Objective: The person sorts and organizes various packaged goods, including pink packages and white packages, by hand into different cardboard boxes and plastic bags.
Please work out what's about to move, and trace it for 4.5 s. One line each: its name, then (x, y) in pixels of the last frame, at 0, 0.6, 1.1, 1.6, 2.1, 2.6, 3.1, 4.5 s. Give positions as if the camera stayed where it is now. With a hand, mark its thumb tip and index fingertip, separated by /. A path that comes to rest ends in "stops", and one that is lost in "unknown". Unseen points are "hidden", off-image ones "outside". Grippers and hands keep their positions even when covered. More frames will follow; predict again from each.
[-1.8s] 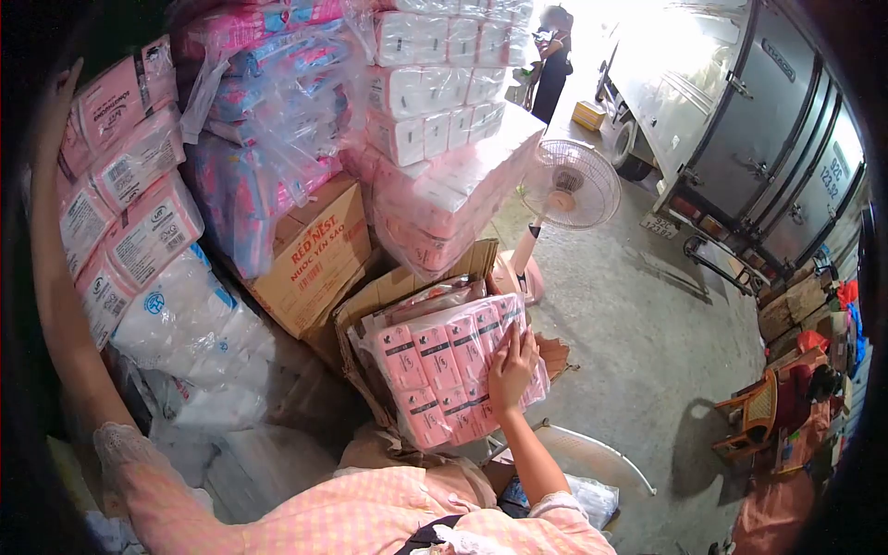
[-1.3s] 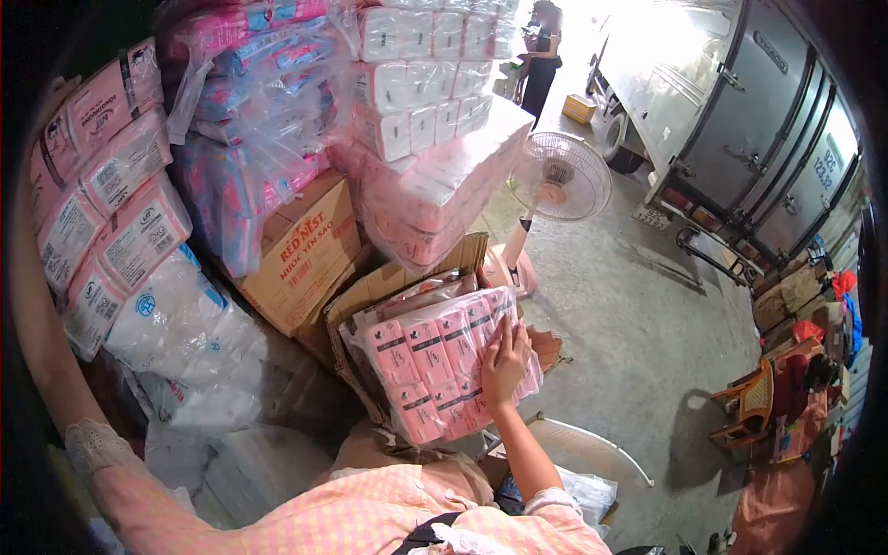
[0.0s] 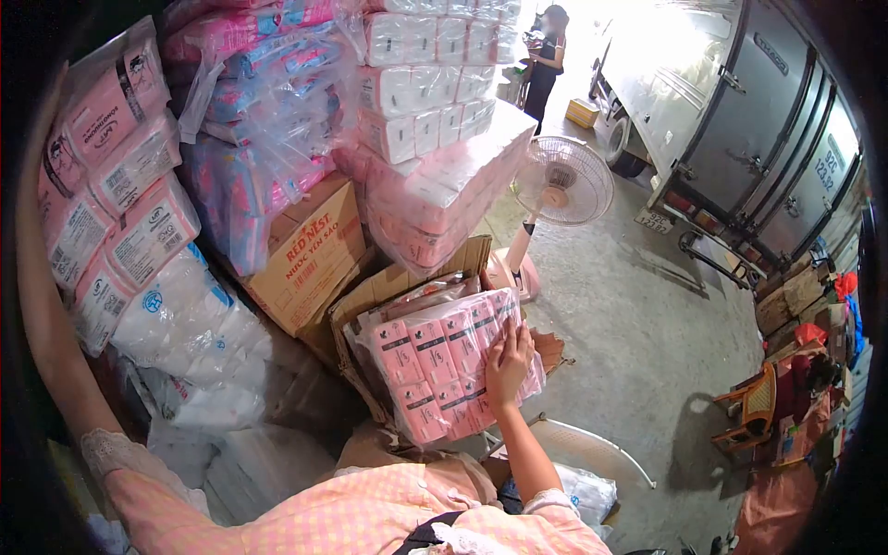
pink tissue multipack with black stripes: (105, 108) (114, 131) (181, 277) (399, 404) (456, 308) (431, 261) (426, 267) (421, 281)
right hand: (503, 346)/(513, 321) (500, 346)/(513, 322) (445, 363)/(457, 334) (422, 381)/(395, 369) (456, 323)/(431, 307) (432, 294)/(417, 287) (440, 221)/(448, 185) (413, 255)/(448, 234)

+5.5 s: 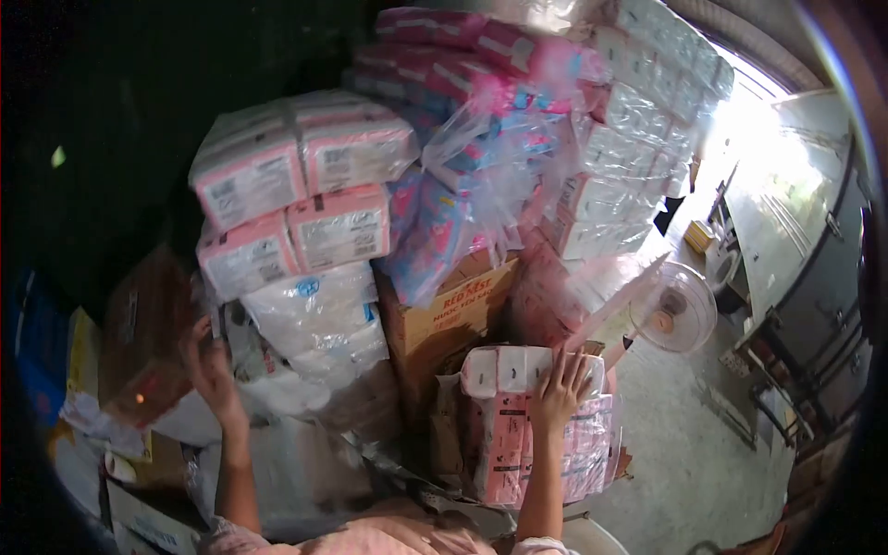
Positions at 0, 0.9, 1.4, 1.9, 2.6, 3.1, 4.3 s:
pink and white striped tissue multipack: (296, 150) (299, 150) (299, 153) (292, 211) (317, 364) (313, 374) (595, 475)
left hand: (216, 346)/(206, 322) (220, 210)/(207, 202) (203, 199)/(195, 182) (157, 284)/(142, 258) (184, 519)/(167, 502) outside/(203, 548) (486, 485)/(492, 457)
right hand: (550, 373)/(567, 351) (526, 474)/(549, 452) (525, 474)/(549, 453) (525, 469)/(552, 449) (449, 417)/(386, 401) (420, 427)/(394, 408) (612, 551)/(618, 512)

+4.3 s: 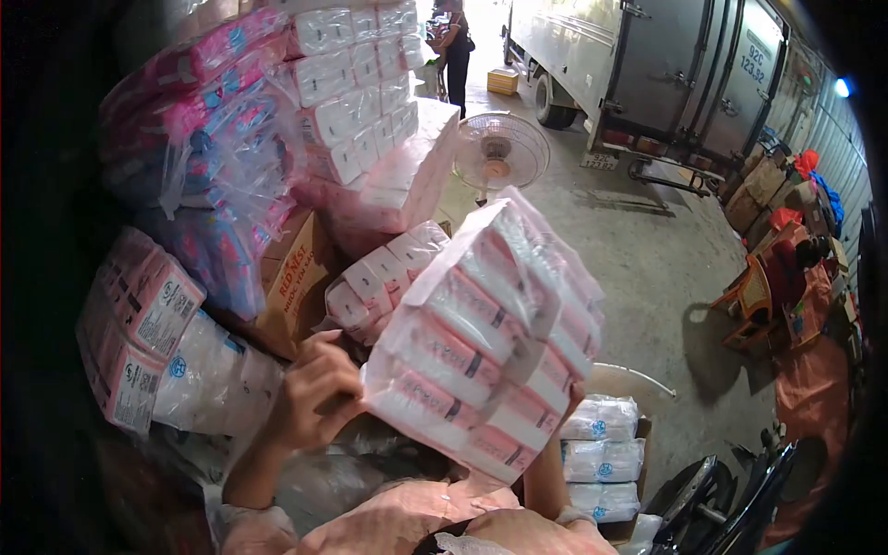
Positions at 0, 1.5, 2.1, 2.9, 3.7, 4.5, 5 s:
pink and white striped tissue multipack: (486, 337) (671, 481) (647, 455) hidden hidden hidden hidden
pink tissue multipack with black stripes: (136, 326) (136, 326) (136, 326) (136, 326) (135, 329) (175, 425) (390, 384)
left hand: (371, 414)/(357, 389) (477, 377)/(485, 349) (477, 378)/(485, 350) (470, 371)/(483, 345) (92, 371)/(84, 370) (90, 405)/(90, 400) (310, 497)/(267, 483)
right hand: (575, 383)/(551, 348) (671, 501)/(706, 482) (639, 467)/(663, 445) (606, 482)/(602, 480) (568, 344)/(564, 326) (385, 395)/(357, 399) (486, 404)/(433, 394)

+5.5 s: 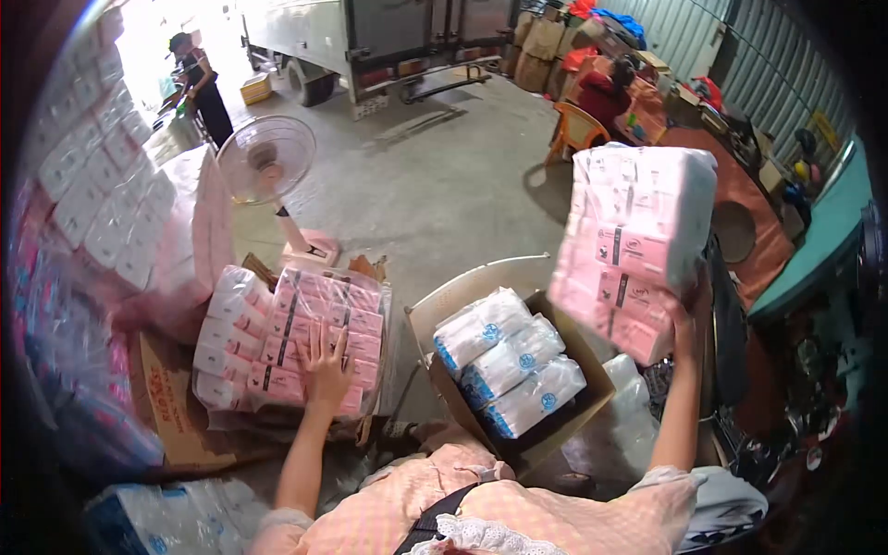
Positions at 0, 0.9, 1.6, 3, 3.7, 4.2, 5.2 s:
pink tissue multipack with black stripes: (635, 247) (563, 331) (591, 349) (566, 432) (560, 439) (560, 441) (562, 425)
right hand: (667, 291)/(681, 257) (563, 360)/(586, 330) (594, 363)/(623, 342) (551, 441)/(588, 449) (593, 398)/(607, 406) (586, 394)/(594, 396) (561, 422)/(562, 425)

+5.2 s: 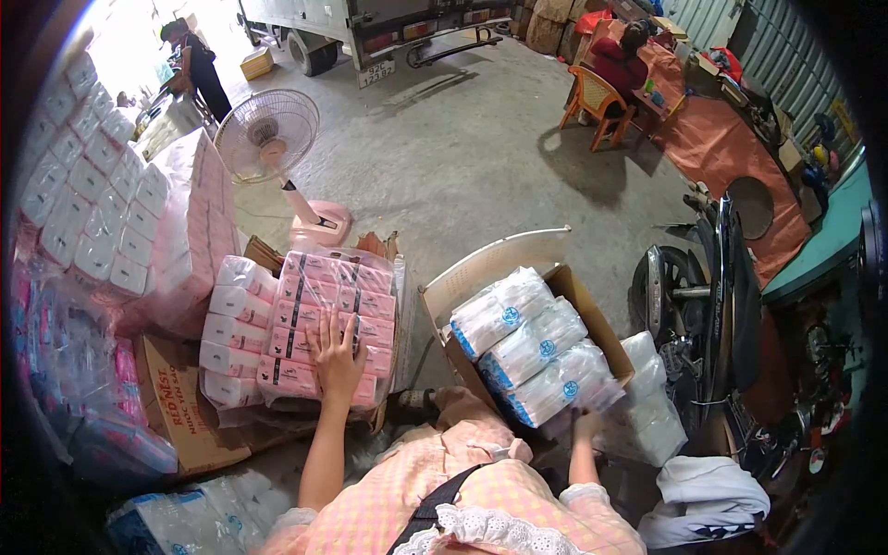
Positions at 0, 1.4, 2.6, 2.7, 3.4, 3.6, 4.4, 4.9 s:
pink tissue multipack with black stripes: (580, 409) (555, 418) (561, 414) (557, 416) hidden hidden hidden hidden
blue Vietyen Airlines toilet paper pack: (166, 524) (166, 524) (166, 524) (166, 524) (166, 524) (166, 524) (167, 525) (230, 509)
left hand: (361, 344)/(352, 316) (362, 345)/(354, 315) (362, 344)/(354, 316) (362, 344)/(355, 318) (213, 521)/(204, 510) outside outside outside
right hand: (579, 406)/(580, 408) (566, 394)/(565, 393) (572, 401)/(569, 405) (568, 406)/(566, 410) (515, 267)/(507, 254) (399, 291)/(386, 284) (325, 468)/(320, 474) (275, 497)/(266, 494)

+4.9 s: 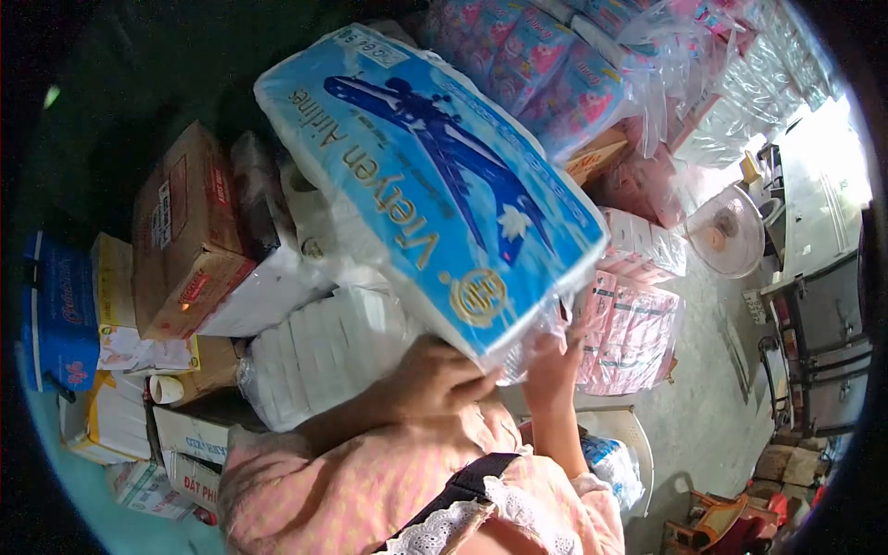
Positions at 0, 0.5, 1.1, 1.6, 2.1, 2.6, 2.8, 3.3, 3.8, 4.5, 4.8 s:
blue Vietyen Airlines toilet paper pack: (430, 194) (435, 208) (476, 342) (570, 432) (574, 508) (585, 521) (582, 514) (633, 501) (627, 501) (620, 501) (619, 506)
left hand: (493, 375)/(494, 364) (322, 296)/(349, 279) (371, 251)/(402, 228) (616, 364)/(631, 349) (680, 468)/(687, 452) (673, 475)/(679, 449) (661, 456)/(661, 433) (596, 511)/(608, 510) (555, 469)/(570, 462) (400, 281)/(414, 277) (430, 232)/(445, 238)
right hand: (561, 328)/(536, 300) (545, 355)/(528, 329) (581, 486)/(578, 463) outside outside outside outside (633, 514)/(640, 517) (602, 444)/(606, 437) (608, 505)/(628, 510) (604, 505)/(629, 509)

